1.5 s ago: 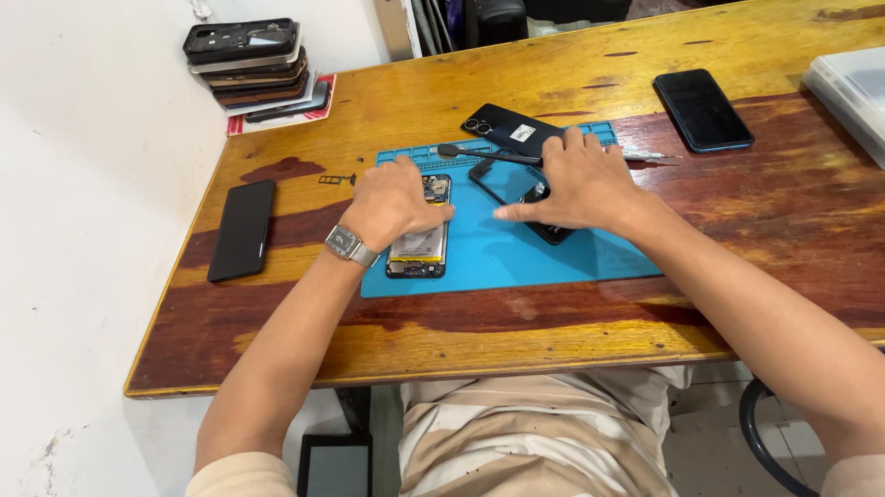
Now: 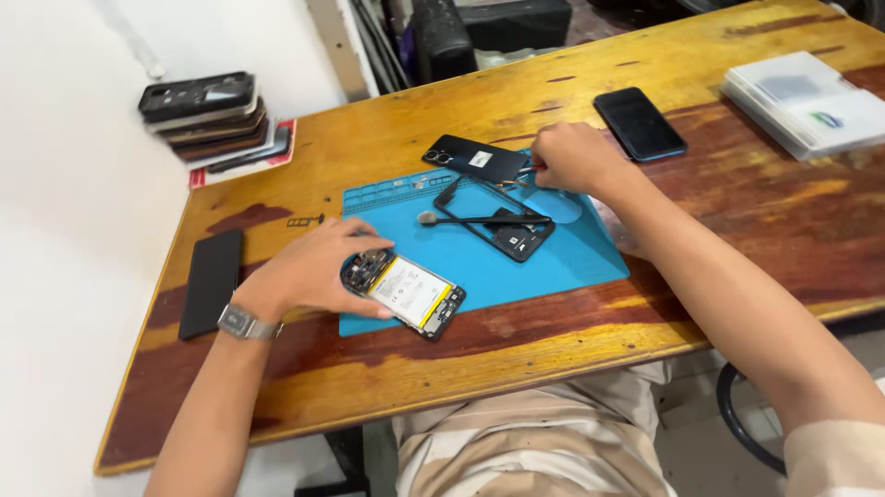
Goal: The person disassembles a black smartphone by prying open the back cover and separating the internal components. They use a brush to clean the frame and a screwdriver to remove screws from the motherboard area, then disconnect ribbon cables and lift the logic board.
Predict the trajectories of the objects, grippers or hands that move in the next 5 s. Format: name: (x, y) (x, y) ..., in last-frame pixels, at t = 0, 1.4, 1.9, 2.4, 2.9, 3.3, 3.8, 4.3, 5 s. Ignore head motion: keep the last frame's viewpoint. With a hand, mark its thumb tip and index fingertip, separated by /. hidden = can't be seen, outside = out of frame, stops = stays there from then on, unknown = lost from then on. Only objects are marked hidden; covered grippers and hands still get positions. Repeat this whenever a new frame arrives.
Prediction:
opened smartphone with exposed battery: (402, 290) (399, 266) stops
red-handled metal pry tool: (528, 171) (463, 232) (450, 221) (438, 210) (453, 210) (473, 218) (471, 217) (481, 228) (481, 222)
small circuit board: (442, 313) (445, 263) (442, 259) (447, 264) stops
left hand: (385, 318)/(388, 244) (429, 291)/(441, 260) stops
right hand: (544, 176)/(544, 167) (461, 256)/(458, 257) (463, 314)/(446, 303) (464, 247)/(460, 231) (465, 235)/(447, 217) (458, 224)/(474, 232) (455, 216)/(453, 229) (467, 238)/(480, 244) (465, 233)/(480, 242)

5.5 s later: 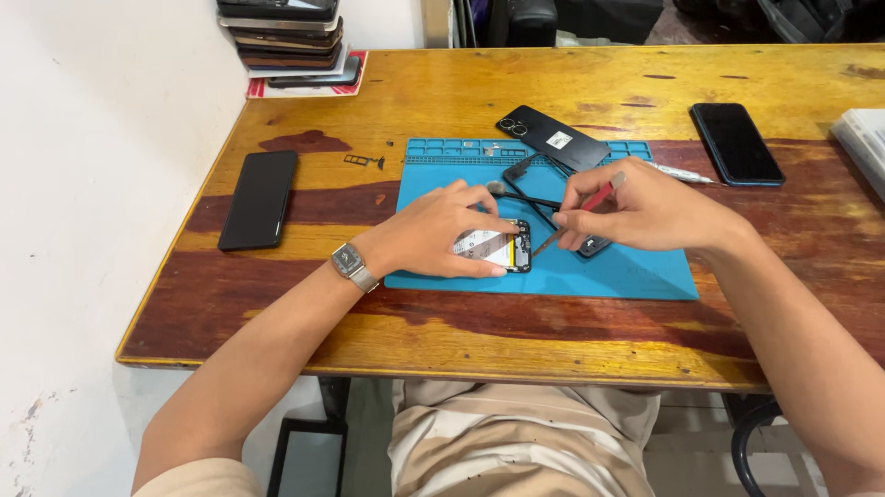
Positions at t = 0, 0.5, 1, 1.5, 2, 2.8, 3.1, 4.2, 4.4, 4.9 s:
black cleaning brush: (546, 203) (546, 203) (546, 203) (546, 203) (546, 203) (546, 203) (546, 203) (559, 201) (580, 176) (575, 213)
red-handled metal pry tool: (577, 215) (584, 212) (586, 205) (570, 219) (566, 225) (593, 208) (617, 179) (570, 200) (605, 175) (586, 198)
small circuit board: (521, 250) (522, 250) (524, 250) (522, 252) (523, 251) (531, 261) (532, 273) (454, 188) (466, 205) hidden
left hand: (498, 279)/(515, 237) (496, 278)/(514, 237) (499, 278)/(516, 237) (497, 277)/(512, 236) (496, 276)/(511, 236) (498, 280)/(515, 236) (500, 284)/(517, 237) (448, 191)/(450, 184) (457, 224)/(462, 199) (486, 289)/(500, 225)
right hand: (559, 224)/(570, 236) (565, 226)/(567, 238) (564, 207)/(571, 225) (548, 223)/(556, 243) (550, 232)/(548, 246) (562, 219)/(559, 246) (572, 172)/(564, 226) (565, 214)/(574, 199) (583, 193)/(588, 176) (551, 221)/(597, 221)

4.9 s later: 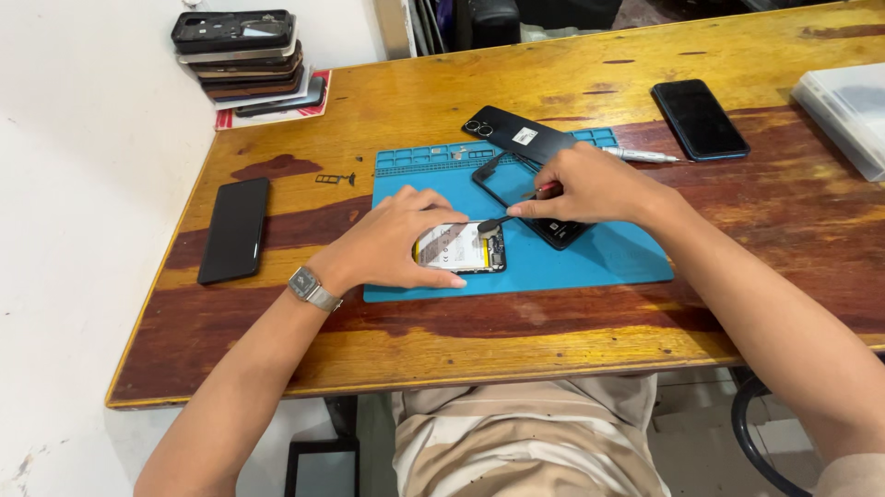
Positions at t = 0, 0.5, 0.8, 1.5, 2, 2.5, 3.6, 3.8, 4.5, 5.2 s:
black cleaning brush: (539, 207) (551, 211) (554, 218) (554, 217) (541, 223) (539, 215) (539, 225) stops
red-handled metal pry tool: (548, 192) (559, 194) (561, 195) (561, 197) (550, 205) (548, 201) (549, 207) (554, 202) (550, 210) (548, 209)
left hand: (457, 293)/(465, 228) (455, 286)/(461, 227) (456, 286)/(460, 227) (456, 283)/(459, 227) (455, 284)/(457, 227) (454, 290)/(460, 229) (453, 273)/(459, 230) stops
right hand: (517, 218)/(562, 213) (530, 227)/(579, 215) (536, 234)/(582, 222) (536, 237)/(579, 221) (524, 245)/(580, 224) (519, 236)/(577, 222) (521, 247)/(578, 228) (527, 243)/(587, 226) (522, 253)/(576, 236) (519, 244)/(577, 227)

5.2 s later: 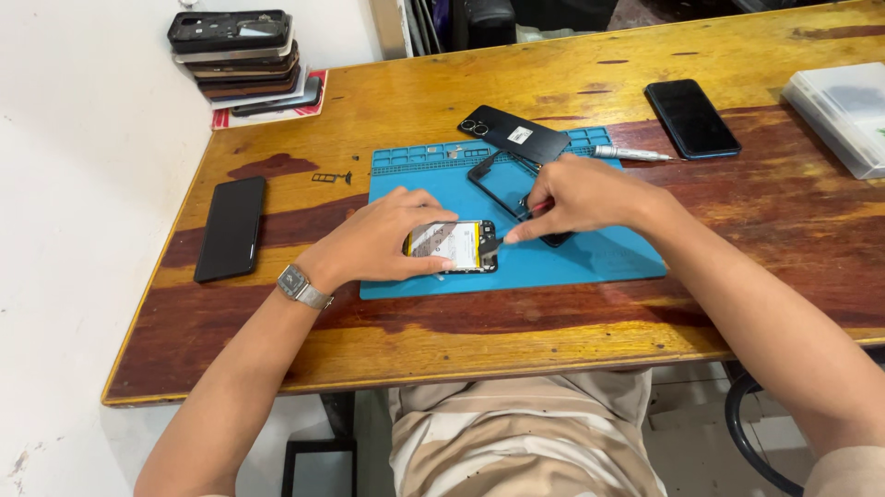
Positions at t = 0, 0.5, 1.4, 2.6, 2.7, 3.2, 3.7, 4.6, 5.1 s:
opened smartphone with exposed battery: (433, 246) (433, 248) (437, 242) (459, 236) (456, 223) (434, 202) (413, 217) (425, 271) (425, 272)
black cleaning brush: (536, 224) (536, 209) (522, 229) (508, 208) (509, 194) (497, 170) (520, 150) (520, 237) (515, 220)
red-handled metal pry tool: (543, 206) (540, 197) (531, 213) (521, 210) (524, 201) (512, 192) (535, 162) (522, 230) (520, 211)
left hand: (448, 271)/(453, 226) (445, 269)/(452, 213) (409, 276)/(407, 214) (431, 264)/(433, 198) (432, 252)/(427, 185) (411, 172)/(422, 165) (425, 186)/(433, 186) (460, 305)/(465, 227) (454, 315)/(465, 226)
right hand: (515, 241)/(572, 224) (514, 231)/(563, 218) (501, 249)/(559, 227) (485, 240)/(535, 223) (486, 223)/(536, 217) (473, 190)/(490, 216) (515, 145)/(518, 165) (491, 261)/(536, 248) (490, 238)/(541, 229)

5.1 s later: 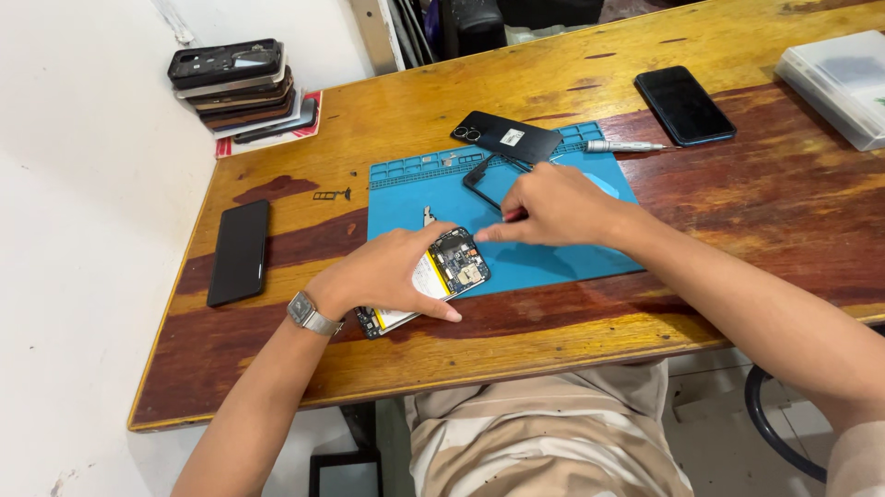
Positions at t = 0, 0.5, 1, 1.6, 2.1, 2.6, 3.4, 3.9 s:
black cleaning brush: (509, 225) (510, 242) (508, 224) (520, 242) (514, 228) (512, 248) (504, 243) (510, 254)
red-handled metal pry tool: (513, 215) (516, 229) (514, 216) (524, 227) (524, 216) (518, 236) stops
right hand: (485, 244)/(535, 232) (489, 261)/(551, 241) (484, 244)/(540, 234) (497, 258)/(558, 235) (496, 244)/(557, 228) (487, 266)/(545, 250) (480, 260)/(530, 248) (487, 273)/(544, 250)

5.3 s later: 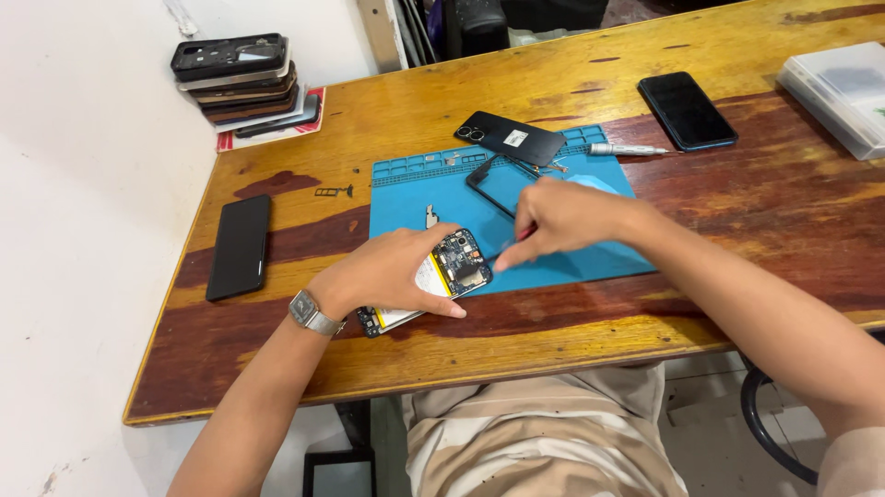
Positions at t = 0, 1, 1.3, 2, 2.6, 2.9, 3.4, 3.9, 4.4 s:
black cleaning brush: (521, 248) (542, 207) (558, 176) (565, 179) stops
red-handled metal pry tool: (527, 232) (540, 195) (564, 162) (508, 249) (497, 253) (493, 250) stops
right hand: (500, 271)/(540, 253) (520, 228)/(565, 216) (539, 191)/(578, 169) (481, 273)/(495, 258) (473, 276)/(484, 259) (470, 276)/(481, 259) (473, 274)/(482, 257) (470, 264)/(464, 253) (477, 261)/(468, 253)

